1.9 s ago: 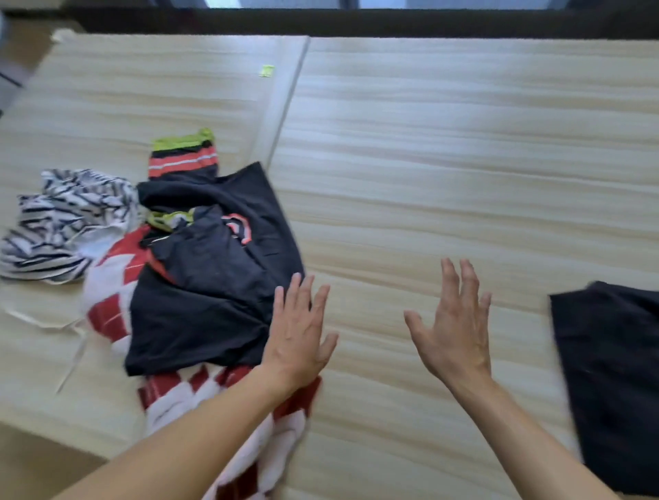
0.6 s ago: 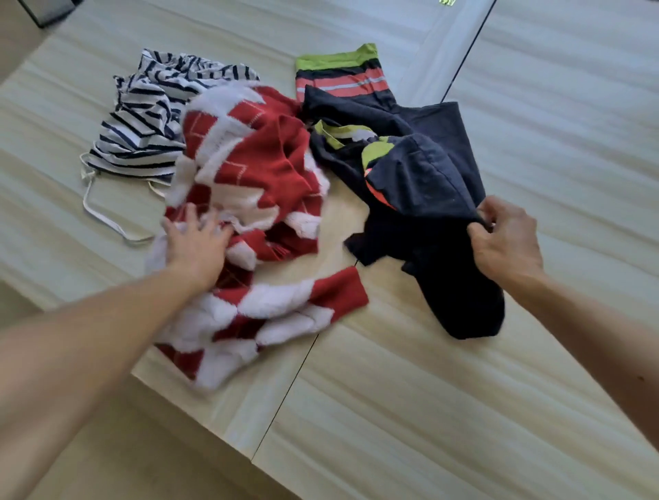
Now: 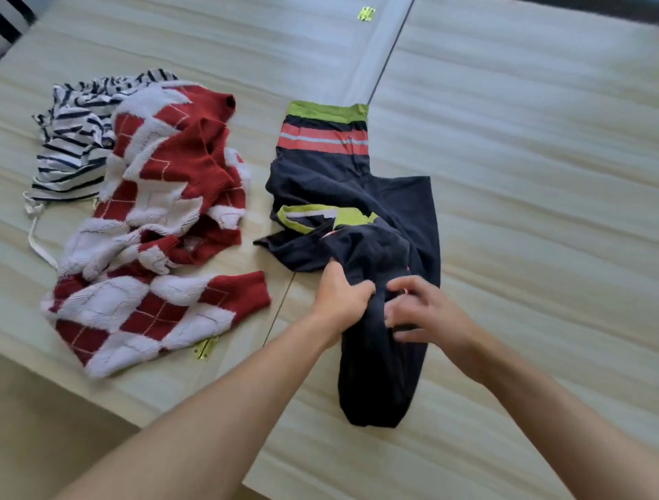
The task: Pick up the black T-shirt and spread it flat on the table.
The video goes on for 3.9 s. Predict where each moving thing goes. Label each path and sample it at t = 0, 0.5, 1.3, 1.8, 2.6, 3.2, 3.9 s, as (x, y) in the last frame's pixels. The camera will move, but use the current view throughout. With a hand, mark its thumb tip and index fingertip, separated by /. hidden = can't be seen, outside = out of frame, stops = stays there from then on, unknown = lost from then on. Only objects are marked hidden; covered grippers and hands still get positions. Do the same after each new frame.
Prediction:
black T-shirt with green trim: (366, 247) (491, 328) hidden hidden hidden hidden hidden
left hand: (372, 283)/(353, 264) (442, 294)/(430, 267) unknown
right hand: (385, 313)/(387, 295) (493, 347)/(478, 304) unknown

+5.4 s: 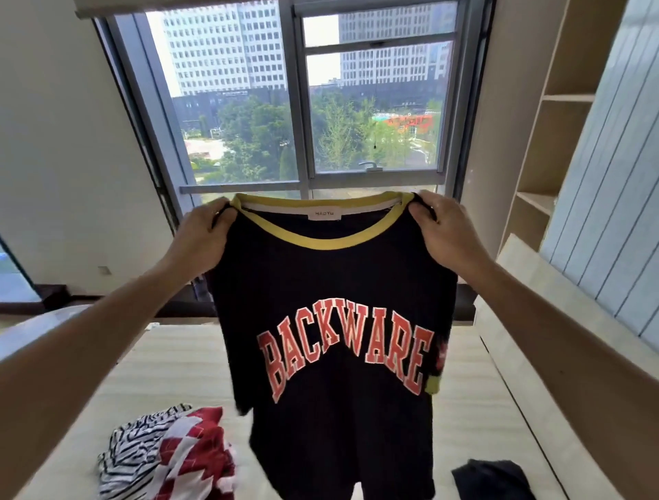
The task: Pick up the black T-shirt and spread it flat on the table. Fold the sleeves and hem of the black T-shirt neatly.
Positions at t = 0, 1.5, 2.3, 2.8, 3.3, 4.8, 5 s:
black T-shirt with green trim: (338, 345) (330, 444) (336, 480) (339, 483) outside (345, 447) (338, 453)
left hand: (231, 209)/(234, 226) (310, 383)/(309, 373) outside outside outside (372, 465)/(362, 442) (372, 467)/(362, 441)
right hand: (412, 203)/(406, 218) (360, 384)/(364, 372) outside outside outside/(361, 497) (415, 405)/(421, 396) (401, 426)/(408, 409)

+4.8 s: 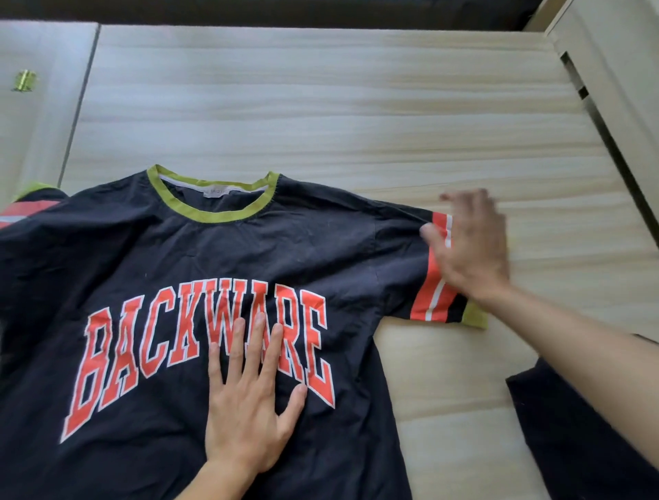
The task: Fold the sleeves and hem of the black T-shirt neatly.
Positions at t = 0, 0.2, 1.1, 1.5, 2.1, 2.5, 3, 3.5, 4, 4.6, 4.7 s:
black T-shirt with green trim: (216, 361) (203, 368) (225, 367) (207, 349) (193, 353) (180, 360) (203, 366) (212, 384) (216, 380) (193, 381) (194, 380)
left hand: (300, 384)/(273, 327) (302, 386)/(274, 327) (57, 316)/(38, 280) outside outside outside (126, 284)/(117, 245) (187, 308)/(134, 249) (351, 356)/(327, 296) (352, 356)/(325, 297) (354, 359)/(323, 323)
right hand: (426, 226)/(442, 200) (379, 277)/(395, 231) (192, 288)/(216, 236) (193, 286)/(216, 237) (197, 287)/(220, 237) (195, 286)/(216, 236) (200, 282)/(223, 232) (191, 275)/(225, 224) (453, 290)/(516, 297) (272, 256)/(282, 228) (261, 264)/(272, 230)

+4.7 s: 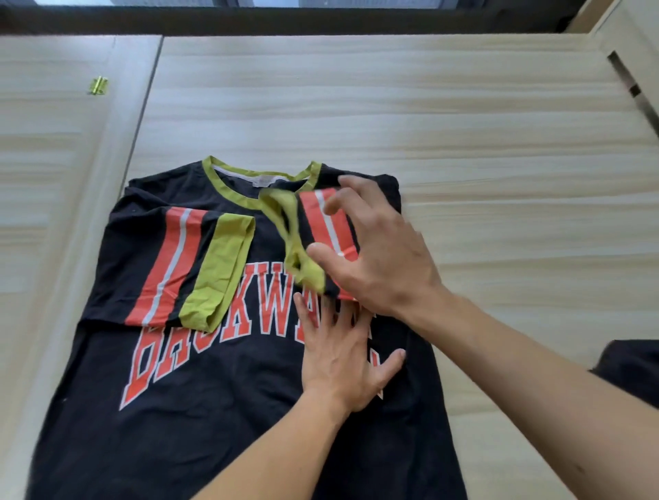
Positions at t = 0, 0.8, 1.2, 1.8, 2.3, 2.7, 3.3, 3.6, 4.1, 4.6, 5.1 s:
black T-shirt with green trim: (249, 356) (270, 362) (265, 353) (271, 350) (244, 472) outside outside outside outside outside outside
left hand: (401, 348)/(368, 313) (282, 287)/(277, 239) (215, 223)/(197, 186) (195, 221)/(182, 179) (147, 251)/(144, 249) outside outside outside outside outside outside
right hand: (321, 241)/(331, 211) (326, 269)/(347, 216) (329, 265)/(349, 218) (303, 227)/(339, 165) (344, 241)/(340, 227) outside outside outside outside outside outside

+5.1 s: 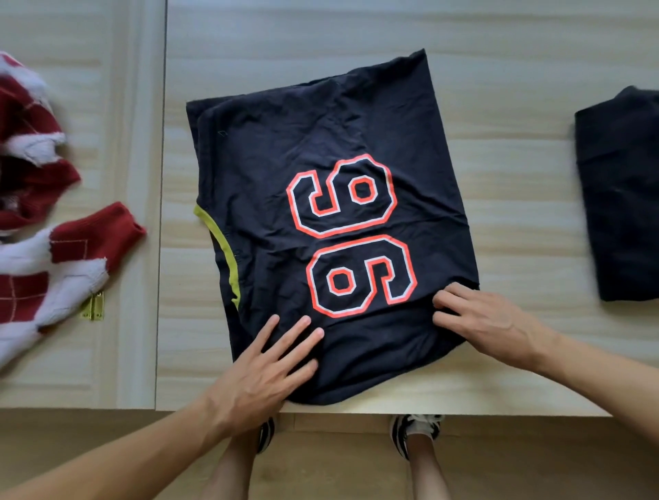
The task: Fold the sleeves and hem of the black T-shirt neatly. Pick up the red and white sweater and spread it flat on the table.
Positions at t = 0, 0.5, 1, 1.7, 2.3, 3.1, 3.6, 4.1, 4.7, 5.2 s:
black T-shirt with green trim: (335, 227) (267, 106) (298, 126) (307, 116) outside outside outside stops
red and white argyle sweater: (43, 216) (43, 216) (43, 216) (43, 216) (43, 216) (43, 216) (43, 216) (43, 216) outside outside
left hand: (278, 394)/(302, 356) (238, 210)/(242, 213) (307, 165)/(300, 118) (258, 166)/(211, 172) (483, 74)/(492, 23) outside (609, 174)/(630, 105) (132, 178)/(102, 125) outside outside
right hand: (467, 316)/(445, 320) (469, 200)/(440, 199) (348, 147)/(356, 96) (397, 130)/(429, 125) outside outside (636, 240)/outside (300, 163)/(336, 94) (19, 188)/(38, 125) outside

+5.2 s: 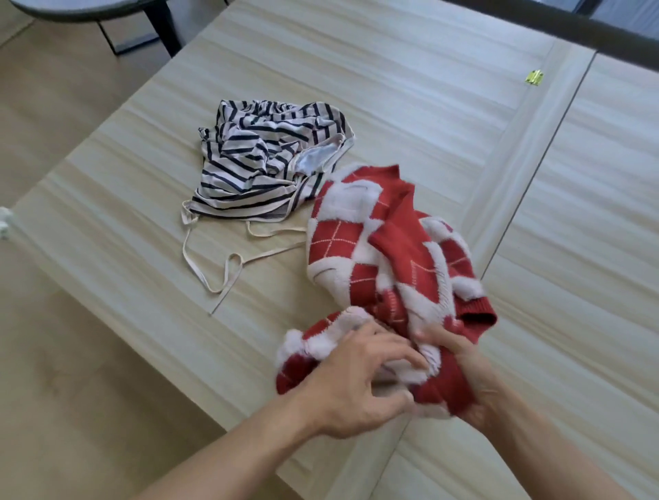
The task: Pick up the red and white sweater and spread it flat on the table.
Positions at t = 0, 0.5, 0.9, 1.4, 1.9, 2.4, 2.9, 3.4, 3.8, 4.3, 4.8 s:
red and white argyle sweater: (389, 289) (600, 424) hidden hidden hidden hidden hidden hidden hidden hidden hidden
left hand: (411, 396)/(424, 375) (537, 326)/(532, 312) unknown
right hand: (403, 332)/(378, 334) (602, 488)/(595, 442) unknown

